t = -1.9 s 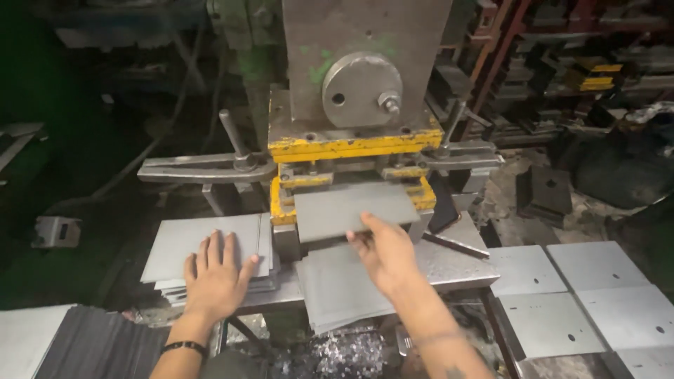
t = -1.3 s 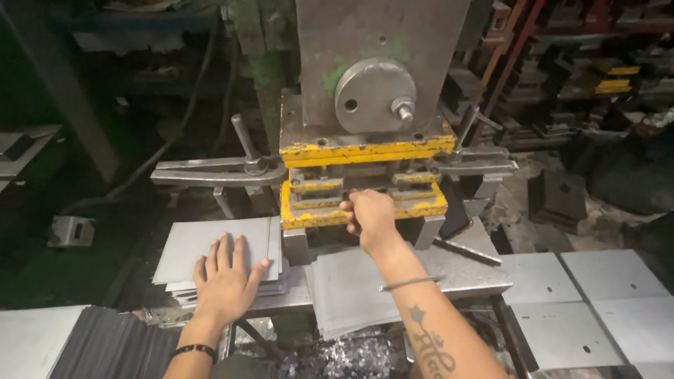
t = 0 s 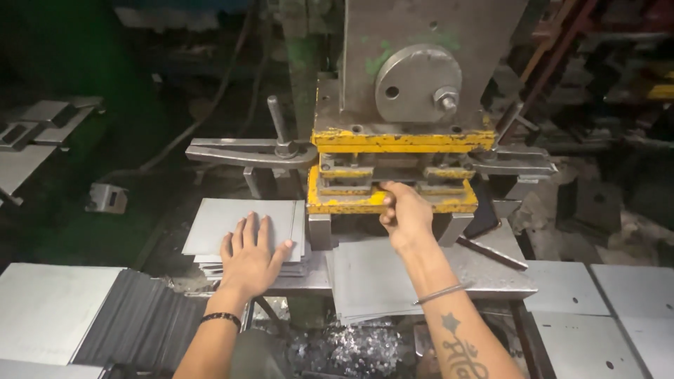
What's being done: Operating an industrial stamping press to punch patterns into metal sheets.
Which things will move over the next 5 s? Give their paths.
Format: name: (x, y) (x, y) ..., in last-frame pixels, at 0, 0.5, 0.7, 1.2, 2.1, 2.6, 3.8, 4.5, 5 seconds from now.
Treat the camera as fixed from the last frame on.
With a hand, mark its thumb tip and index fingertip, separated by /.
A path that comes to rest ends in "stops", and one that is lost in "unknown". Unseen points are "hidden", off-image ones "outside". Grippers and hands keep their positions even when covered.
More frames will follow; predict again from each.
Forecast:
grey metal sheet: (388, 187) (392, 186) (397, 193) (394, 278) (384, 280) stops
grey metal sheet: (238, 227) (238, 227) (238, 227) (245, 238) (389, 198) (394, 184) (392, 187) (381, 187) (396, 191)
grey metal sheet: hidden hidden hidden (241, 224) (241, 224) (241, 224) (254, 235) (257, 241) (256, 241)
left hand: (287, 245)/(262, 217) (287, 245)/(261, 217) (287, 246)/(261, 218) (260, 289)/(274, 242) (325, 211)/(350, 203) (276, 227)/(257, 211) (315, 273)/(279, 233) (317, 282)/(284, 246) (308, 270)/(281, 249)
right hand: (388, 187)/(385, 187) (390, 186)/(389, 190) (397, 197)/(399, 201) (409, 309)/(399, 327) (395, 219)/(387, 223) (384, 180)/(381, 183) (390, 182)/(387, 188) (400, 164)/(403, 163) (395, 193)/(396, 199)

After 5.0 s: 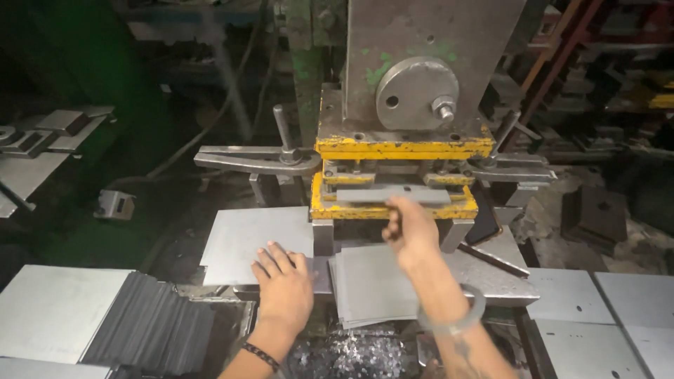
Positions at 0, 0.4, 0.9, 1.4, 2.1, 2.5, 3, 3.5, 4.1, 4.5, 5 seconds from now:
grey metal sheet: (393, 195) (400, 275) (389, 278) (389, 278) (389, 278) (389, 278) (389, 278) hidden hidden hidden hidden
grey metal sheet: (259, 245) (212, 221) (397, 226) (388, 196) (392, 189) (391, 192) (392, 197) (398, 279) (384, 277) stops
grey metal sheet: hidden (258, 233) (258, 233) (258, 233) (258, 233) (258, 233) (258, 233) (256, 231) (399, 223) (394, 186) (392, 184)
left hand: (310, 274)/(283, 253) (177, 205)/(178, 207) (344, 237)/(353, 227) (283, 227)/(294, 222) (312, 273)/(293, 226) (310, 276)/(293, 227) (309, 280)/(292, 232) (273, 264)/(268, 232) (350, 233)/(366, 224) (312, 226)/(326, 220) (314, 250)/(284, 218)
right hand: (395, 198)/(396, 204) (408, 306)/(405, 322) (389, 270)/(380, 270) (381, 190)/(378, 192) (393, 184)/(386, 193) (391, 188)/(385, 193) (392, 205)/(397, 209) (407, 310)/(403, 332) (396, 267)/(386, 269) (387, 182)/(386, 185) (394, 181)/(388, 188)

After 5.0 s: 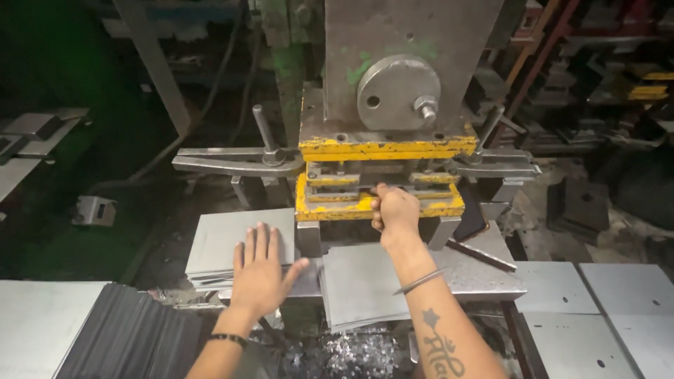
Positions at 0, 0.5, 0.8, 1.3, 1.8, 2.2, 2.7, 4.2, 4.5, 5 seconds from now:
grey metal sheet: (377, 189) (375, 192) (377, 191) (385, 277) (371, 285) (371, 285) (371, 285) hidden hidden hidden
grey metal sheet: (240, 240) (242, 250) (244, 250) (242, 217) (376, 234) (373, 195) (377, 194) (391, 277) (369, 284) (369, 284)
grey metal sheet: hidden hidden hidden (247, 245) (247, 245) (247, 245) (247, 245) (237, 225) (357, 239) (376, 216)
left hand: (301, 259)/(270, 227) (289, 280)/(271, 250) (283, 283)/(272, 251) (249, 240)/(238, 220) (304, 236)/(331, 223) (302, 225)/(316, 220) (258, 220)/(264, 219) (167, 207)/(180, 198) (292, 251)/(303, 247) (327, 241)/(340, 231)
right hand: (380, 186)/(374, 194) (382, 185)/(377, 190) (378, 192)/(381, 198) (397, 302)/(391, 319) (363, 279)/(356, 275) (367, 199)/(368, 204) (375, 190)/(374, 194) (397, 309)/(391, 316) (367, 302)/(362, 295) (378, 239)/(371, 246)

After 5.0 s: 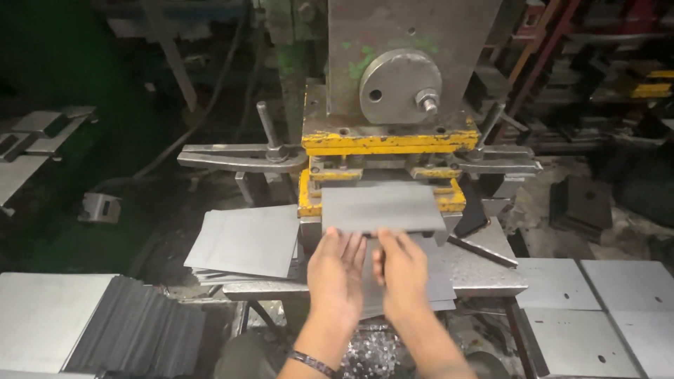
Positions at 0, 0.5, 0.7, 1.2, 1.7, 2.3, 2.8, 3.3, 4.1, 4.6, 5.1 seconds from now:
grey metal sheet: (381, 208) (375, 189) (381, 187) (384, 188) (380, 186) (402, 272) (378, 277) (378, 277) (378, 277) (378, 277) hidden
grey metal sheet: (243, 241) (243, 241) (243, 241) (253, 236) (247, 267) (296, 255) (378, 194) (381, 186) (381, 189) (380, 183) (394, 251)
grey metal sheet: hidden hidden hidden hidden (241, 226) (241, 226) (241, 226) (241, 226) (243, 226) (207, 282) (213, 272)
left hand: (332, 234)/(344, 225) (281, 239)/(281, 231) (307, 275)/(281, 239) (252, 273)/(257, 236) (180, 287)/(191, 283) (226, 280)/(244, 278) (316, 225)/(336, 225) (305, 276)/(281, 237) (207, 260)/(208, 237) (122, 302)/(129, 306) (150, 287)/(157, 294)
right hand: (383, 232)/(376, 239) (373, 183)/(371, 187) (380, 182)/(377, 187) (383, 184)/(378, 188) (381, 180)/(379, 183) (406, 306)/(398, 312) (381, 203)/(379, 206) (385, 184)/(383, 187) (387, 182)/(388, 183) (387, 174)/(388, 174) (404, 292)/(401, 296)

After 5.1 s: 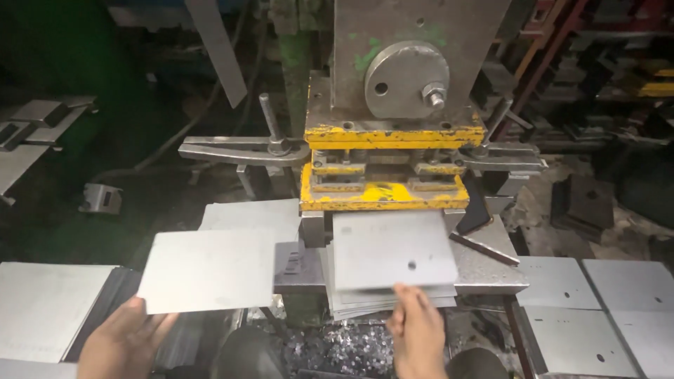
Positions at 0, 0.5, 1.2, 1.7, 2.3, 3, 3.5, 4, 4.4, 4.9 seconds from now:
grey metal sheet: (393, 248) (375, 274) (375, 274) (375, 274) (375, 274) hidden hidden hidden hidden hidden
grey metal sheet: (209, 271) (392, 215) (382, 182) (381, 182) (379, 181) (390, 268) (374, 271) stops
grey metal sheet: (251, 219) (251, 219) (251, 219) (251, 219) (251, 219) (249, 217) (382, 200) (381, 183) stops
left hand: (145, 286)/(152, 293) (332, 234)/(342, 229) (304, 280)/(279, 239) (279, 279)/(274, 245) (280, 278)/(275, 245) (169, 219)/(192, 220) (324, 217)/(336, 214) (283, 225)/(271, 212) (298, 287)/(283, 259) (277, 287)/(278, 260)
right hand: (402, 289)/(399, 293) (394, 252)/(384, 253) (381, 179)/(379, 183) (381, 180)/(380, 186) (385, 172)/(386, 174) (399, 299)/(395, 321) (384, 218)/(377, 224) (383, 178)/(382, 182) stops

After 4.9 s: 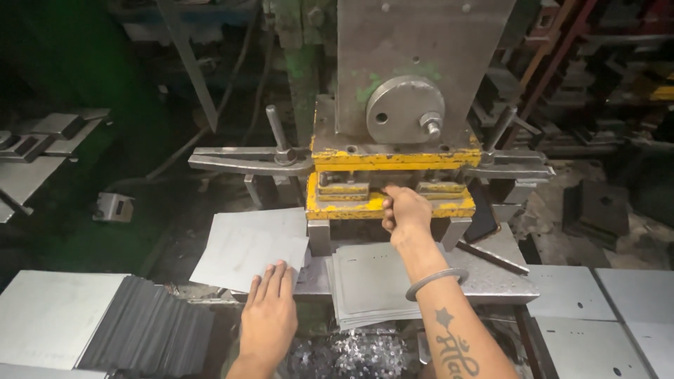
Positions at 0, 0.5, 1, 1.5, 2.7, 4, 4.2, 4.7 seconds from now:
grey metal sheet: (389, 191) (389, 193) (384, 191) (399, 282) (380, 286) (380, 286) hidden hidden
grey metal sheet: (251, 249) (250, 254) (248, 255) (220, 237) (386, 197) (394, 208) (400, 257) (426, 294)
grey metal sheet: hidden hidden hidden (277, 243) (277, 243) (251, 258) (258, 252) (371, 237)
left hand: (284, 296)/(285, 268) (288, 298)/(287, 268) (286, 296)/(286, 268) (190, 238)/(194, 227) (277, 229)/(277, 222) (303, 299)/(286, 260) (240, 265)/(238, 248) (298, 251)/(322, 232)
right hand: (389, 188)/(387, 193) (392, 195)/(390, 196) (388, 190)/(392, 197) (406, 319)/(401, 332) (392, 194)/(387, 198) (400, 220)/(402, 229) (414, 291)/(417, 303) (374, 304)/(368, 285)

